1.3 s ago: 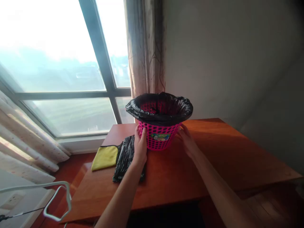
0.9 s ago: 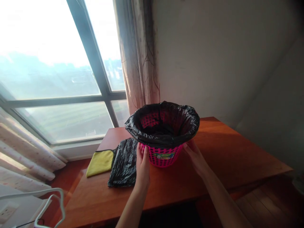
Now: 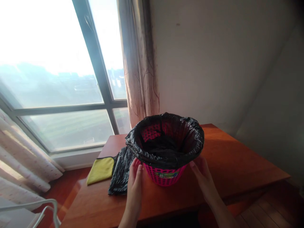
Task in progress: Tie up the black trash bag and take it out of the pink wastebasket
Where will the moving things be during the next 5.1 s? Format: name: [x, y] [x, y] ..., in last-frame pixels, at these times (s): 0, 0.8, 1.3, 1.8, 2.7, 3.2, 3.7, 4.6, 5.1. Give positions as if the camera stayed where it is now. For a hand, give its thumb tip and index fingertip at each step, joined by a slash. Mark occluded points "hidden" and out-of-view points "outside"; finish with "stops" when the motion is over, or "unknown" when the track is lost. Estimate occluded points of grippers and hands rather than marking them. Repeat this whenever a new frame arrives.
black trash bag with red drawstrings: [165, 142] [166, 140] [166, 141] [166, 142] [165, 138] [166, 138] [165, 138] [164, 134] [162, 136]
left hand: [139, 164]/[138, 157] [133, 153]/[133, 153] [133, 143]/[133, 144] [143, 165]/[148, 167] [128, 132]/[127, 132] unknown
right hand: [191, 161]/[192, 153] [203, 139]/[205, 146] [203, 138]/[207, 148] [203, 152]/[202, 165] [196, 117]/[194, 120] [178, 122]/[176, 122] [175, 115]/[177, 118] [194, 123]/[196, 132] [204, 92]/[205, 99]

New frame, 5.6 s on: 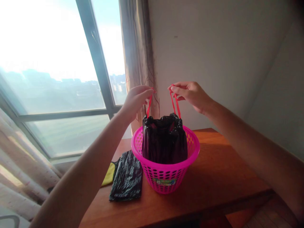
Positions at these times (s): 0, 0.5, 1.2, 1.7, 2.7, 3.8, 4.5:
black trash bag with red drawstrings: [164, 140] [164, 141] [164, 141] [164, 141] [166, 145] stops
left hand: [154, 93]/[155, 93] [159, 102]/[164, 100] [157, 103]/[163, 99] [160, 104]/[159, 92] [172, 113]/[171, 114] [179, 118]/[172, 127] [173, 115]/[174, 123]
right hand: [171, 89]/[170, 91] [156, 99]/[159, 97] [156, 103]/[157, 99] [158, 100]/[157, 96] [171, 76]/[173, 79] [147, 98]/[148, 102] [159, 99]/[156, 101]

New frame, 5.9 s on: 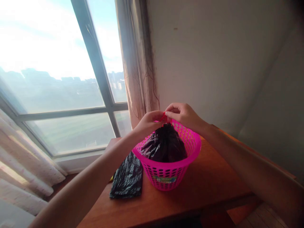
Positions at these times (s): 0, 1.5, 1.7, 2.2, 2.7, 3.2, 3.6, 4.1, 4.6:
left hand: [166, 125]/[169, 121] [165, 122]/[163, 122] [164, 123]/[161, 122] [166, 119]/[161, 121] [145, 101]/[149, 108] [132, 111]/[137, 108] [131, 99]/[133, 98] [129, 128]/[131, 125] [125, 161]/[125, 158]
right hand: [166, 114]/[165, 116] [166, 115]/[164, 116] [165, 115]/[164, 116] [166, 114]/[165, 116] [168, 114]/[167, 117] [173, 114]/[172, 115] [174, 108]/[172, 109] [188, 128]/[184, 129] [169, 162]/[153, 141]

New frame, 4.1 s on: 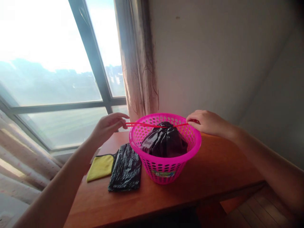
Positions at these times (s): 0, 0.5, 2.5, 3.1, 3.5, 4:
black trash bag with red drawstrings: [164, 141] [164, 143] hidden [212, 147] stops
left hand: [127, 122]/[129, 119] [122, 156]/[123, 153] [162, 188]/[164, 191] [162, 189]/[164, 192] [161, 189]/[163, 193] [152, 184]/[153, 180]
right hand: [187, 124]/[184, 124] [167, 157]/[151, 136] unknown

